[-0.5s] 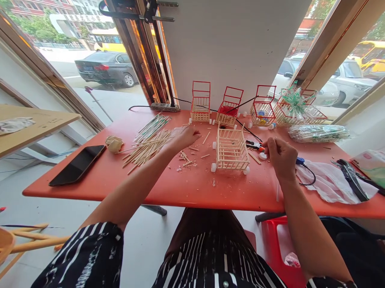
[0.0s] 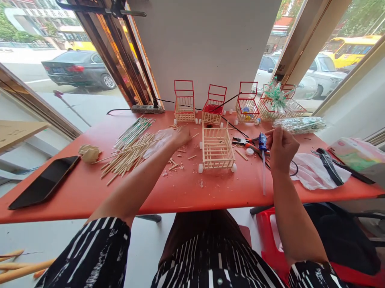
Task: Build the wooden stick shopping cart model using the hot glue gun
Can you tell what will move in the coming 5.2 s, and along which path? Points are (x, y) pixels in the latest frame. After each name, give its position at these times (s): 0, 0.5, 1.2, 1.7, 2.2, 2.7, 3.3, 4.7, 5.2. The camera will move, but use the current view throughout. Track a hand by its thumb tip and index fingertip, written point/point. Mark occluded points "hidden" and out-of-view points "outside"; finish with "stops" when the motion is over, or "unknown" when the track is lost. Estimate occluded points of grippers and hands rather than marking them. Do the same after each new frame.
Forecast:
thin wooden stick: hidden hidden hidden hidden (242, 133) (220, 114) (219, 118) (216, 120) (214, 120)
left hand: (188, 139)/(188, 140) (185, 142)/(185, 143) (164, 145)/(164, 147) (164, 147)/(165, 147) (164, 140)/(167, 143) (208, 117)/(208, 119) (209, 119)/(209, 121) (203, 117)/(204, 120) (200, 121)/(203, 117)
right hand: (278, 123)/(265, 136) (244, 150)/(244, 153) (256, 129)/(252, 133) (248, 135)/(246, 139) (247, 131)/(244, 133) (231, 113)/(226, 112) (229, 118)/(225, 119) (228, 121)/(226, 122) (227, 120)/(226, 122)

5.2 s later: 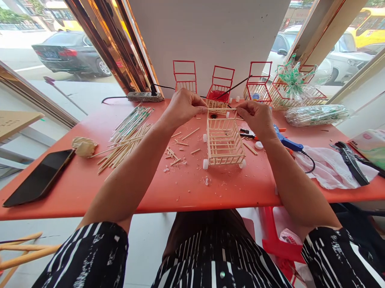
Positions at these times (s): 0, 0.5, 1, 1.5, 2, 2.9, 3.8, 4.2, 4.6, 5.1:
thin wooden stick: (221, 110) (222, 109) (222, 109) (222, 110) (233, 98) (240, 101) (236, 103) (229, 107) (226, 109) (225, 110)
left hand: (205, 110)/(209, 106) (205, 111)/(206, 111) (205, 112)/(206, 112) (202, 111)/(204, 110) (168, 135)/(172, 135) (167, 126)/(167, 126) (207, 105)/(209, 105) (216, 109)/(219, 111) stops
right hand: (236, 110)/(235, 112) (238, 111)/(235, 111) (238, 110)/(235, 112) (237, 110)/(235, 111) (247, 102)/(246, 104) (253, 96)/(257, 102) (248, 100)/(245, 104) (242, 105)/(238, 105) (238, 109)/(235, 110) (237, 111)/(234, 111)

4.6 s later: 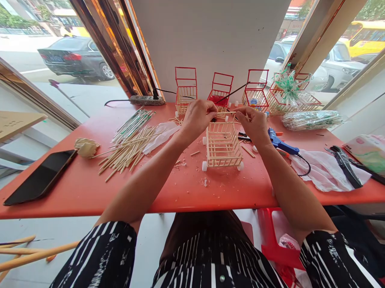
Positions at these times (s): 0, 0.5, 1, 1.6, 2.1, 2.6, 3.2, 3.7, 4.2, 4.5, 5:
thin wooden stick: (225, 113) (224, 114) (222, 114) (222, 114) (221, 114) (221, 114) (221, 114) (223, 111) (225, 112) (215, 122) (214, 124)
thin wooden stick: (190, 136) (190, 136) (190, 136) (190, 136) (190, 136) (190, 136) (190, 136) (190, 136) (192, 133) (199, 120) (209, 113)
left hand: (214, 114)/(217, 116) (214, 114)/(217, 116) (208, 107)/(213, 111) (209, 116)/(208, 114) (206, 116)/(208, 114) (207, 115)/(208, 115) (207, 115)/(208, 115) (201, 112)/(201, 118) (188, 136)/(184, 134) (194, 124)/(195, 123) (209, 119)/(204, 120)
right hand: (236, 114)/(233, 114) (235, 115)/(232, 115) (235, 115)/(234, 116) (235, 115)/(233, 116) (234, 114)/(233, 116) (234, 114)/(233, 116) (236, 115)/(233, 116) (235, 113)/(234, 115) (238, 110)/(238, 114) (229, 118)/(229, 122) (224, 120)/(226, 123)

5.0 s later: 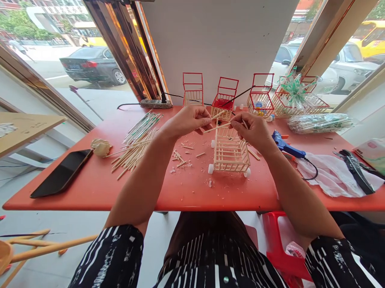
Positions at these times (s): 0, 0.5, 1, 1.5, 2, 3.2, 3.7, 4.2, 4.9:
thin wooden stick: (219, 127) (238, 118) (245, 133) (240, 136) (236, 137) (241, 117) (236, 119) (234, 113) (230, 117)
thin wooden stick: (215, 117) (183, 121) (239, 128) (238, 136) (233, 138) (241, 115) (235, 118) (232, 113) (229, 117)
left hand: (214, 122)/(209, 123) (186, 132)/(182, 130) (251, 128)/(236, 131) (254, 137)/(241, 137) (250, 136)/(237, 139) (239, 127)/(233, 127) (225, 124)/(228, 124) (216, 121)/(219, 117) (221, 118)/(220, 120)
right hand: (229, 123)/(231, 126) (245, 104)/(238, 111) (260, 101)/(241, 97) (239, 108)/(222, 111) (233, 116)/(233, 118) (262, 99)/(245, 106) (245, 111)/(247, 116) (246, 110)/(248, 114) (243, 115)/(242, 117)

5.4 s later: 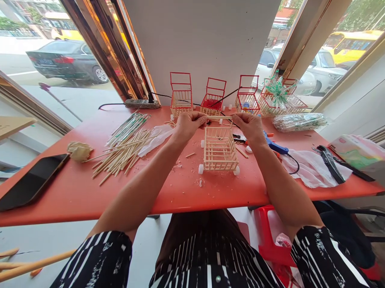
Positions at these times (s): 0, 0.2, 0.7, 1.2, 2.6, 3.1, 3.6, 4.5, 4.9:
thin wooden stick: (220, 118) (220, 118) (220, 118) (219, 119) (219, 119) (219, 118) (219, 119) (224, 111) (226, 107)
thin wooden stick: (218, 118) (218, 118) (219, 118) (218, 119) (218, 119) (218, 118) (218, 119) (219, 121) (199, 116)
left hand: (207, 117)/(209, 119) (208, 117)/(208, 119) (208, 118)/(208, 120) (210, 118)/(209, 120) (206, 118)/(208, 119) (208, 121)/(208, 119) (211, 121)/(208, 119) (210, 120)/(208, 119) (193, 101)/(191, 106)
right hand: (230, 116)/(229, 116) (230, 117)/(229, 118) (231, 113)/(230, 121) (229, 119)/(230, 121) (231, 119)/(231, 121) (232, 119)/(231, 121) (230, 119)/(232, 122) (232, 111)/(234, 115) (237, 106)/(240, 113)

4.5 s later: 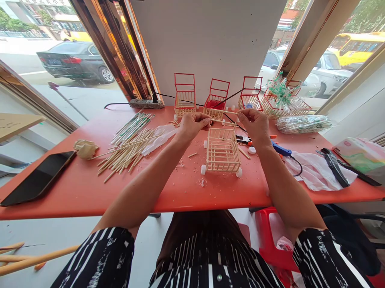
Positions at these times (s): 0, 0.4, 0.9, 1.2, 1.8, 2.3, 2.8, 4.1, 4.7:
thin wooden stick: (227, 112) (229, 108) (243, 103) (263, 92) (241, 127) (233, 122) stops
thin wooden stick: (221, 122) (202, 117) (174, 127) (187, 141) (196, 147) hidden hidden hidden hidden
left hand: (213, 121)/(211, 120) (197, 102)/(195, 107) (188, 132)/(185, 133) (199, 144)/(198, 144) (205, 137)/(205, 135) (202, 136)/(207, 136) (177, 154)/(172, 157) (190, 154)/(191, 155) (191, 139)/(183, 139)
right hand: (235, 113)/(237, 116) (240, 108)/(243, 114) (254, 100)/(257, 106) (269, 94)/(267, 102) (235, 134)/(242, 147) (228, 134)/(237, 144) (233, 126)/(233, 133) (234, 125)/(235, 133) (232, 122)/(232, 126)

